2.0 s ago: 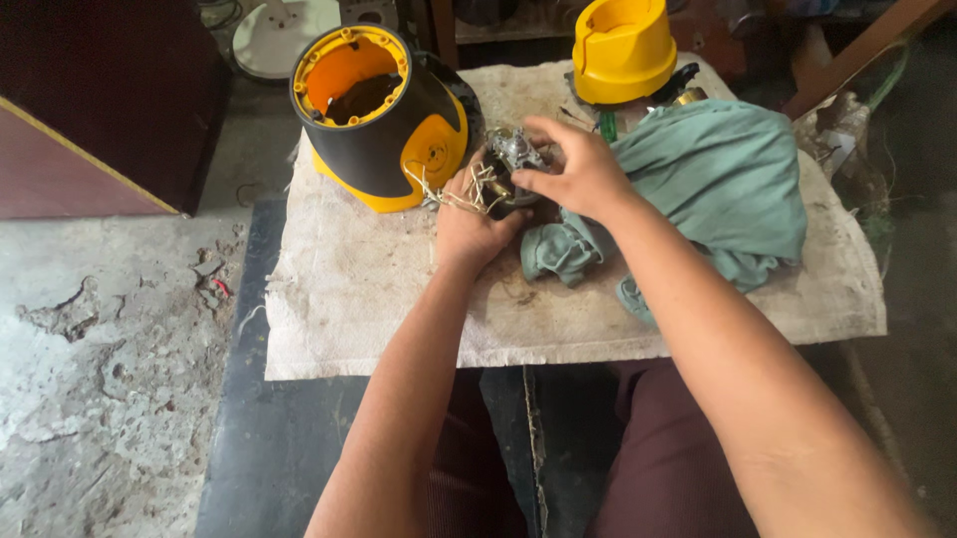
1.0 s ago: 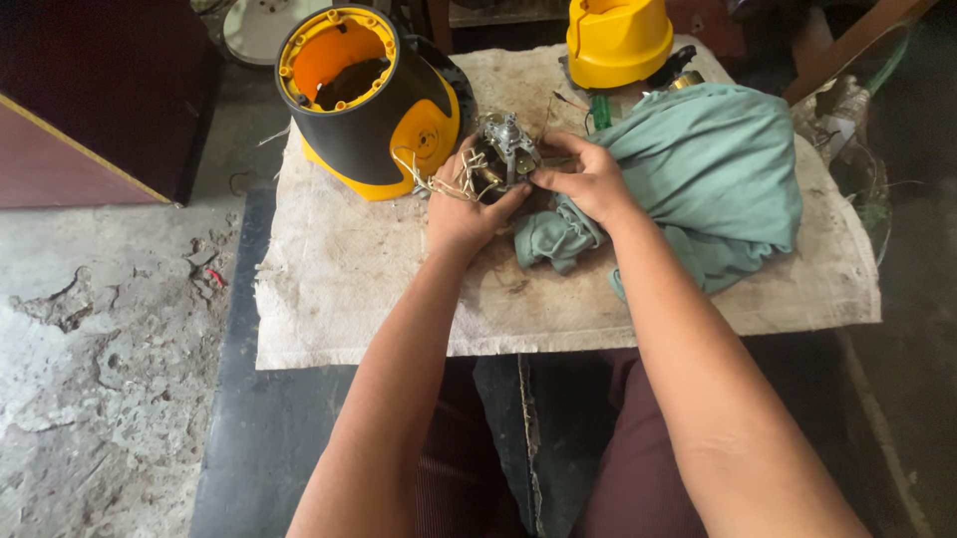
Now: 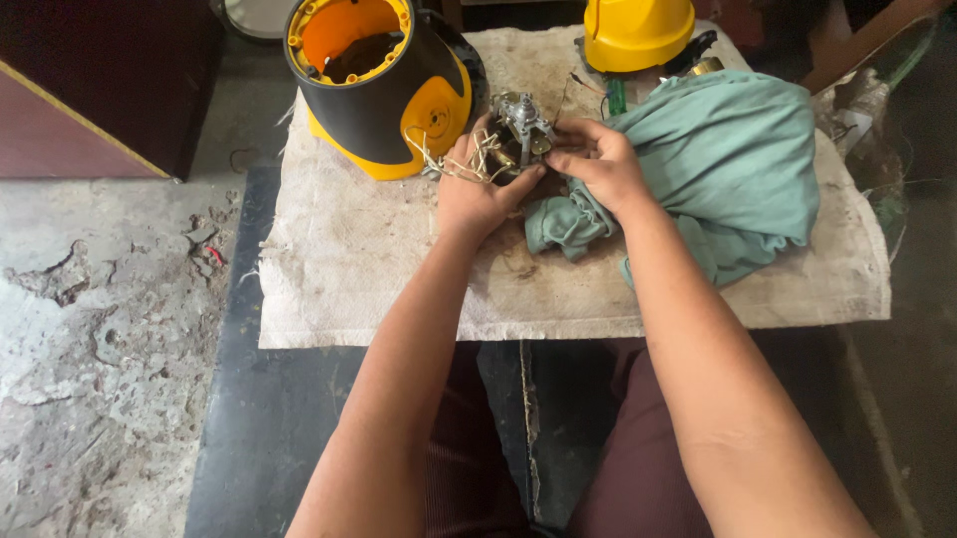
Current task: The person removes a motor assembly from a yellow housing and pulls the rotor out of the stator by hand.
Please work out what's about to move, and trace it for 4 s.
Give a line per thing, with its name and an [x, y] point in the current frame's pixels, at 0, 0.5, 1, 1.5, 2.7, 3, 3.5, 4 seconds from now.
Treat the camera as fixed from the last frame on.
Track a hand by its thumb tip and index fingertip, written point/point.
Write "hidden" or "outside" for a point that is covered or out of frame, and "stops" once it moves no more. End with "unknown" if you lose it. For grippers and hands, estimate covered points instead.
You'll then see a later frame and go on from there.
silver motor end bracket: [522, 121] [524, 119] [523, 117] [524, 120] [523, 118] [523, 117] [521, 111] [592, 82]
right hand: [554, 160]/[554, 126] [570, 156]/[568, 126] [586, 146]/[585, 121] [559, 164]/[564, 148] [563, 154]/[565, 145] [564, 148]/[565, 144] [516, 128]/[537, 102] [610, 83]/[608, 83]

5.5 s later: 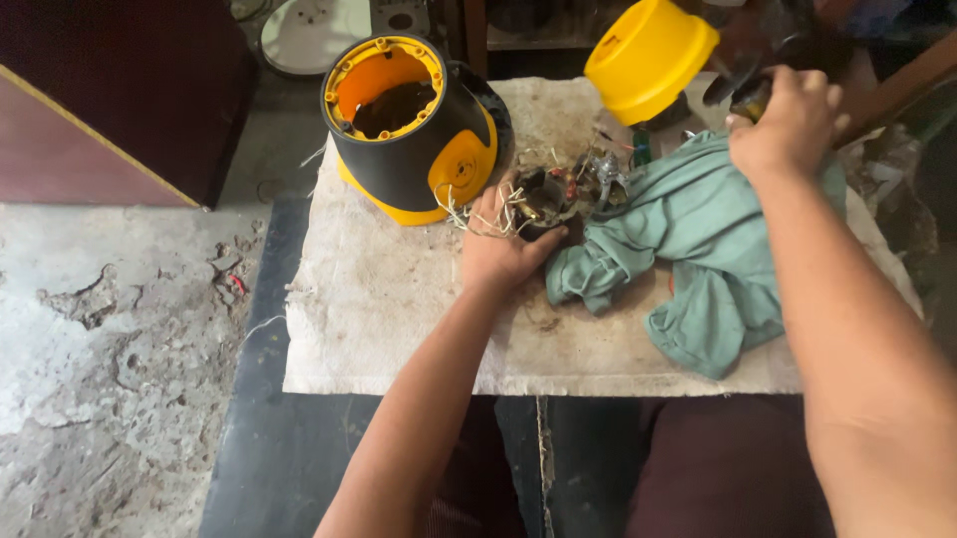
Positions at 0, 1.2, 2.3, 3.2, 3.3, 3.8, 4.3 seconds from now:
silver motor end bracket: [603, 175] [603, 175] [624, 148] [543, 172] stops
rotor with black fan and shaft: [752, 96] [693, 120] [699, 129] stops
yellow plastic cup-shaped cover: [649, 60] [536, 82] stops
left hand: [563, 233]/[513, 172] [562, 235]/[514, 172] [566, 237]/[496, 162] [569, 241]/[507, 156] [571, 240]/[503, 156] [565, 235]/[511, 160] [573, 231]/[514, 163]
right hand: [733, 123]/[772, 82] [700, 148]/[703, 103] [625, 159]/[648, 119] [544, 190]/[560, 159] [545, 190]/[564, 160] [549, 198]/[572, 168] [565, 201]/[580, 179]

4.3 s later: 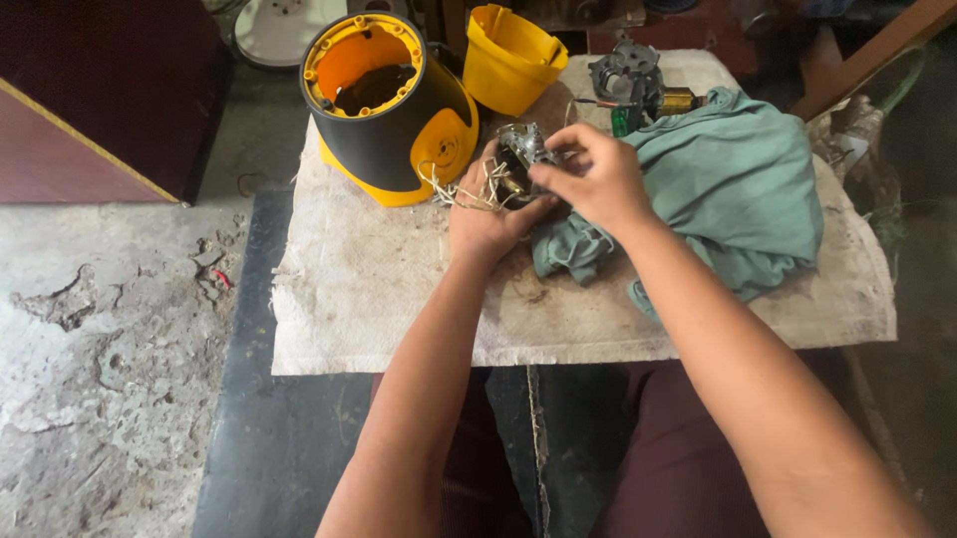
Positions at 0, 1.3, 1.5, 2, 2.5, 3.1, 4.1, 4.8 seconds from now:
motor stator with white wires: [517, 173] [528, 171] [527, 171] [528, 172] [530, 174] [536, 133] [541, 156] [562, 138]
silver motor end bracket: [526, 145] [530, 144] [529, 144] [532, 146] [530, 145] [513, 107] [521, 164] hidden
left hand: [555, 202]/[494, 137] [548, 198]/[504, 145] [549, 198]/[501, 138] [553, 202]/[505, 136] [552, 206]/[509, 138] [539, 125]/[541, 135] [552, 184]/[601, 197] [571, 199]/[554, 97]
right hand: [545, 173]/[559, 151] [574, 187]/[582, 175] [563, 201]/[573, 178] [553, 203]/[568, 167] [531, 213]/[560, 170] [548, 174]/[584, 108] [533, 175]/[522, 115] [539, 163]/[568, 84]

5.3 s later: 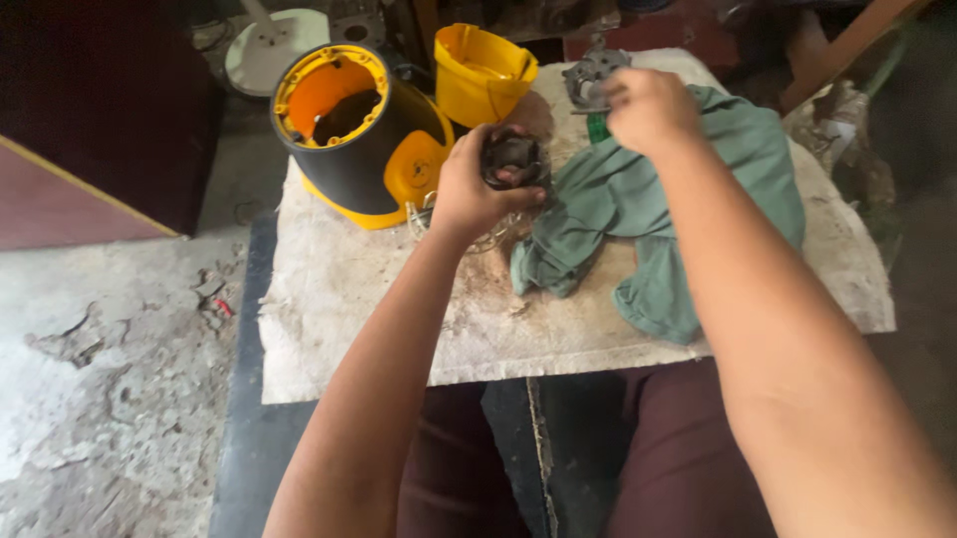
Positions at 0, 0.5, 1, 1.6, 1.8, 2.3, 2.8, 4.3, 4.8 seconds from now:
rotor with black fan and shaft: [629, 105] [625, 105] [614, 120] [548, 75] [519, 111] [510, 127] [517, 138] [492, 142] [495, 142]
right hand: [616, 108]/[603, 86] [629, 133]/[636, 102] [637, 137]/[621, 94] [529, 105]/[547, 67] [503, 145]/[516, 101] [502, 154]/[527, 121] [528, 165]/[542, 136] [492, 106]/[502, 97] [497, 109]/[493, 99]

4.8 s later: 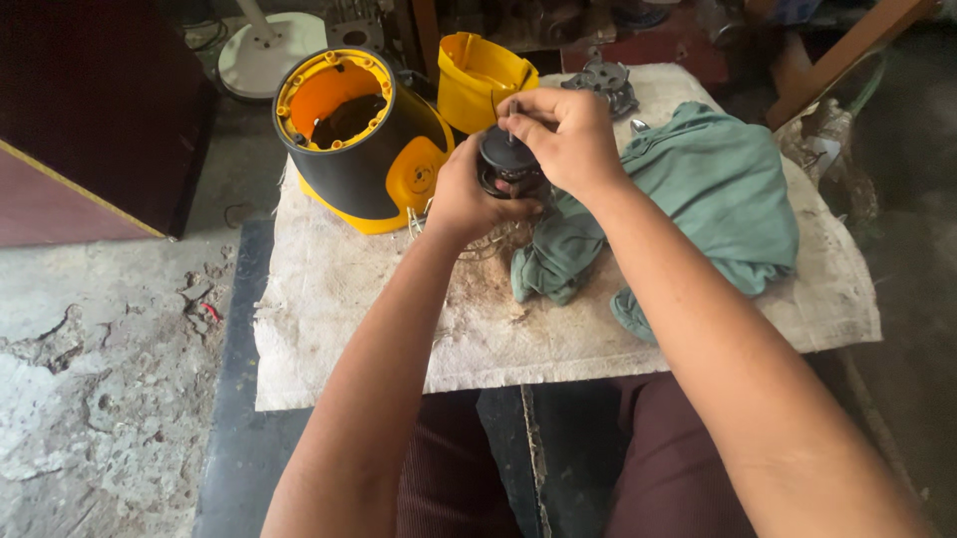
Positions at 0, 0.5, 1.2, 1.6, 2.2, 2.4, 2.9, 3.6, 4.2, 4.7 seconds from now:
motor stator with white wires: [510, 178] [514, 180] [512, 181] [511, 181] [513, 184] [513, 180] [514, 181] [517, 190] [512, 191] [530, 201]
left hand: [536, 211]/[503, 138] [537, 213]/[503, 140] [537, 213]/[506, 143] [536, 213]/[503, 142] [539, 215]/[506, 143] [536, 215]/[505, 145] [536, 214]/[505, 142] [499, 144]/[514, 163] [490, 144]/[504, 162] [541, 105]/[531, 107]
right hand: [509, 119]/[505, 109] [513, 120]/[507, 114] [519, 127]/[507, 121] [511, 133]/[517, 111] [497, 132]/[533, 123] [519, 132]/[509, 113] [521, 128]/[533, 107] [533, 147]/[519, 157] [526, 146]/[520, 159] [532, 157]/[515, 141]

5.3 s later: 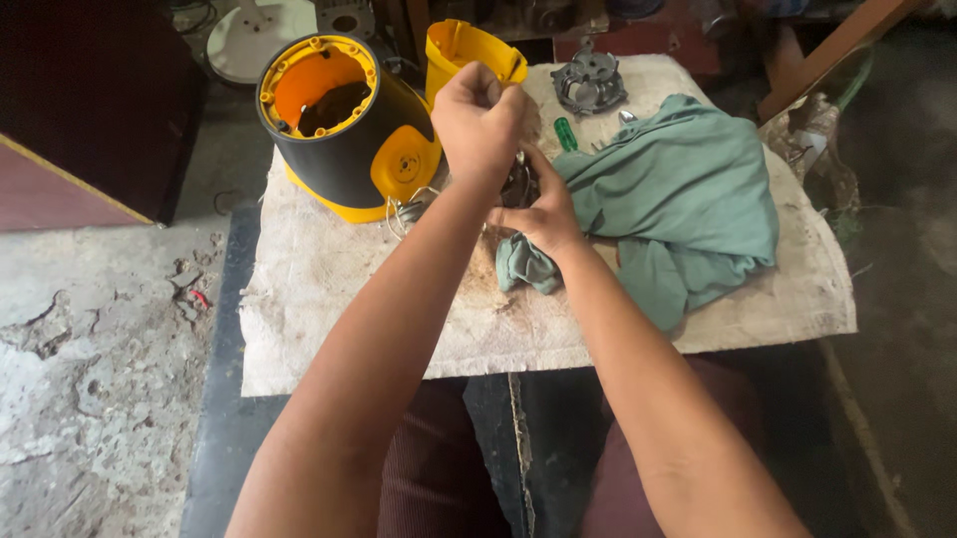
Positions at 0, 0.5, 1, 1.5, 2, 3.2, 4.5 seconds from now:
motor stator with white wires: [516, 185] [518, 179] [515, 187] [517, 164] [519, 172] [510, 182] [523, 175]
rotor with black fan and shaft: [505, 152] [517, 153] [513, 159] [516, 136] [520, 141] [502, 152] [515, 137]
left hand: [514, 86]/[495, 106] [562, 97]/[515, 105] [553, 101]/[512, 111] [558, 71]/[524, 77] [558, 47]/[536, 64] [498, 105]/[481, 104] [537, 149]/[484, 80]
right hand: [486, 215]/[503, 145] [499, 211]/[506, 145] [494, 213]/[507, 146] [498, 195]/[509, 136] [496, 199]/[509, 140] [487, 205]/[517, 140] [497, 197]/[522, 143]

